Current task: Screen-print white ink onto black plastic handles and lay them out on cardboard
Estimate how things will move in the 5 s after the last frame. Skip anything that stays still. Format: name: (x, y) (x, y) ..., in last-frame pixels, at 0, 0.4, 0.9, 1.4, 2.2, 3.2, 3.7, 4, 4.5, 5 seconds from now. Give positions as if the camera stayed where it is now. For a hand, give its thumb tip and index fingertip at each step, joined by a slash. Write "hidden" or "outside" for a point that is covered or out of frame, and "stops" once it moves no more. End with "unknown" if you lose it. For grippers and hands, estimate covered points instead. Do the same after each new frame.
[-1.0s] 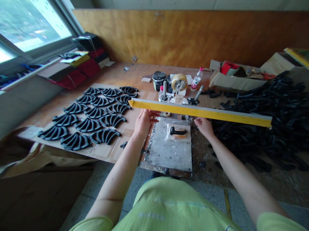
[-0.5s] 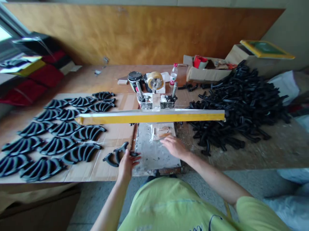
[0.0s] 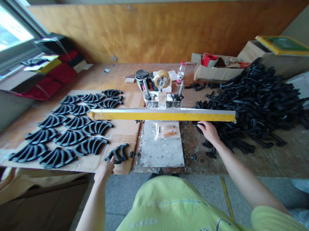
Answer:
screen-printing frame with yellow edge: (162, 116) (162, 116) (165, 115) (164, 137) (162, 142) (165, 114) (164, 115) (164, 115) (164, 115) (164, 138)
small wooden squeegee: (162, 100) (162, 100) (162, 100) (162, 100) (166, 127) (161, 100) stops
black plastic handle: (110, 156) (108, 156) (106, 157) (104, 158) (104, 158) (104, 158) hidden hidden hidden hidden
black plastic handle: (199, 126) (160, 129) (162, 130) hidden hidden (166, 130) (110, 156) (103, 163) (102, 163) (100, 163)
left hand: (118, 155)/(115, 162) (125, 109)/(132, 112) (128, 109)/(132, 109) (129, 125)/(136, 124) (142, 138)/(142, 134) (132, 115)/(138, 115) (118, 156)/(126, 157) (109, 162)/(115, 168) (120, 128)/(123, 129) (126, 125)/(136, 126)
right hand: (197, 126)/(196, 124) (160, 129)/(157, 126) (164, 134)/(162, 132) (185, 117)/(182, 114) (167, 129)/(165, 132) (173, 128)/(172, 124) (188, 122)/(184, 121) unknown

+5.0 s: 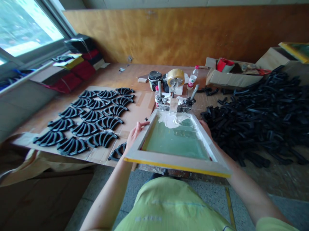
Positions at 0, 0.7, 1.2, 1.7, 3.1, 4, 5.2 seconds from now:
screen-printing frame with yellow edge: (175, 140) (172, 144) (171, 144) (188, 113) (176, 107) stops
small wooden squeegee: (173, 106) (175, 133) (172, 124) (174, 101) stops
black plastic handle: hidden hidden hidden (174, 132) (113, 163) hidden hidden
fan-shaped bunch of black handles: (119, 151) (119, 151) (119, 151) (119, 151) (112, 149) (115, 145) (140, 93)
left hand: (140, 124)/(148, 125) (151, 141)/(150, 137) (150, 140)/(149, 135) (140, 107)/(147, 106) (111, 162)/(115, 169) (113, 154)/(119, 160) (131, 134)/(134, 132)
right hand: (193, 125)/(190, 125) (179, 134)/(175, 137) (172, 126)/(169, 122) (189, 123)/(189, 122) (123, 152)/(122, 149) (119, 156)/(120, 151) (135, 97)/(138, 95)

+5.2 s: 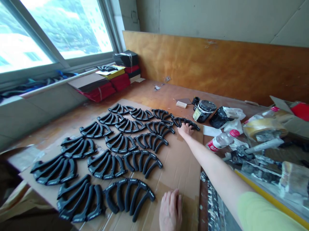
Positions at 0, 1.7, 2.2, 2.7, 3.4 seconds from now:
screen-printing frame with yellow edge: (278, 202) hidden hidden hidden outside
clear plastic bottle with red cap: (261, 117) (261, 117) (263, 119) outside outside
right hand: (179, 128)/(182, 126) (287, 142)/(282, 136) (258, 120)/(263, 118) outside outside

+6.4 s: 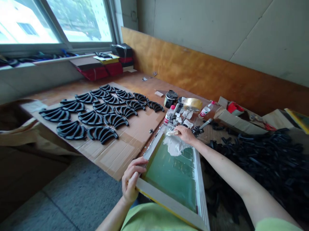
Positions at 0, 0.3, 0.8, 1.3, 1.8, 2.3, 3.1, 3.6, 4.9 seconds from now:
small wooden squeegee: (174, 132) (172, 131) (178, 136) (179, 137) (180, 138) (182, 142) (180, 140) (186, 143) (176, 136)
right hand: (175, 134)/(174, 133) (173, 131)/(171, 131) (180, 135)/(179, 136) (182, 138)/(181, 138) (183, 141)/(184, 139) (185, 145)/(186, 145) (183, 141)/(182, 141) (190, 145)/(187, 144) (180, 139)/(179, 138)

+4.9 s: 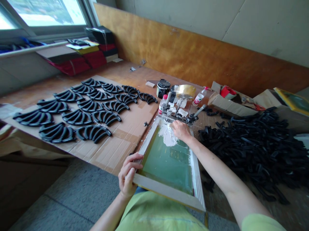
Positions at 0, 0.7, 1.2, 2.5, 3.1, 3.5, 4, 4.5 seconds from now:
screen-printing frame with yellow edge: (168, 157) (169, 158) (170, 158) (227, 146) (229, 149) (202, 148) (169, 157) (168, 156)
small wooden squeegee: (171, 126) (173, 130) (174, 130) (181, 116) (181, 116) (181, 116) (176, 125) (174, 145)
black plastic handle: hidden hidden hidden (204, 160) (169, 143) (171, 145) hidden hidden
left hand: (132, 168)/(142, 169) (132, 168)/(142, 169) (132, 168)/(142, 169) (126, 110)/(156, 121) (133, 108)/(155, 118) (135, 112)/(151, 123) (146, 156)/(146, 148) (147, 155)/(145, 148)
right hand: (175, 128)/(174, 128) (176, 131)/(176, 130) (176, 131)/(176, 130) (205, 163)/(202, 159) (170, 147)/(167, 143) (180, 147)/(176, 144) (176, 128)/(175, 123) (174, 146)/(172, 148)

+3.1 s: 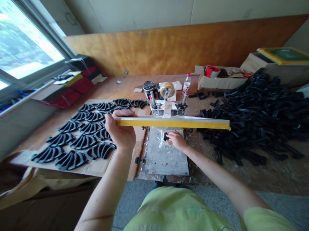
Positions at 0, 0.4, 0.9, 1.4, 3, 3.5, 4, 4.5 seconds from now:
screen-printing frame with yellow edge: (170, 122) (162, 129) (166, 149) (166, 148) (165, 121) (165, 121) (168, 148) (167, 149)
small wooden squeegee: (168, 109) (168, 109) (166, 119) (168, 137) (167, 111) (167, 111) (167, 111) (164, 128)
black plastic handle: (167, 137) (169, 138) hidden hidden (130, 152) (131, 157) stops
left hand: (101, 116)/(128, 119) (110, 120)/(129, 124) (147, 155)/(146, 148) (147, 154)/(147, 148) (135, 154)/(134, 162) (133, 123)/(138, 125) (138, 140)/(144, 139) (148, 150)/(147, 144)
right hand: (169, 141)/(165, 138) (177, 137)/(174, 136) (167, 121)/(165, 118) (171, 138)/(169, 140) (212, 156)/(207, 156) (174, 140)/(171, 138) (187, 130)/(187, 125) (169, 130)/(167, 131)

